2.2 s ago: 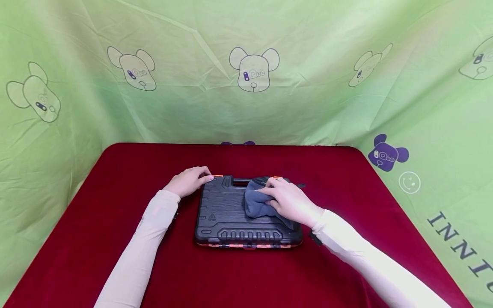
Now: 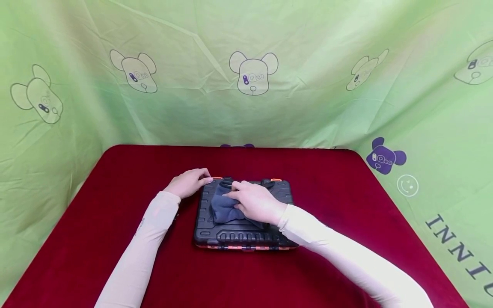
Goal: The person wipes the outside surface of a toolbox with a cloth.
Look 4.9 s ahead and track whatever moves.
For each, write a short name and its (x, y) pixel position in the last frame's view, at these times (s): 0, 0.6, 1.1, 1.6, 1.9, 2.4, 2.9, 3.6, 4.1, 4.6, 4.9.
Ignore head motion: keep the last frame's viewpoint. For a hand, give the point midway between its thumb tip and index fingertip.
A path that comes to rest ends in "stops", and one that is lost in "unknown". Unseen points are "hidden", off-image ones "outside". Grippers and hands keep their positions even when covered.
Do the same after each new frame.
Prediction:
dark blue-gray cloth: (230, 204) (224, 214) (222, 223) (223, 230) (226, 232) (233, 233) (245, 233) (260, 232) (271, 233) (278, 233) (281, 232)
right hand: (234, 202) (227, 214) (224, 222) (225, 230) (227, 232) (235, 233) (247, 233) (262, 232) (273, 232) (281, 232) (283, 231)

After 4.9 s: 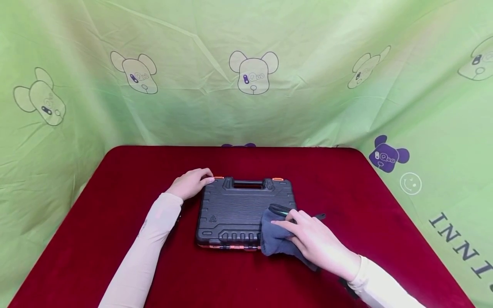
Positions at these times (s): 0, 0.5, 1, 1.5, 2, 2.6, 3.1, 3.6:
dark blue-gray cloth: (283, 232) (285, 231) (283, 224) (280, 208) (279, 200) (277, 195) (316, 195) (312, 208)
right hand: (285, 231) (287, 230) (286, 224) (284, 205) (284, 196) (285, 191) (326, 186) (323, 203)

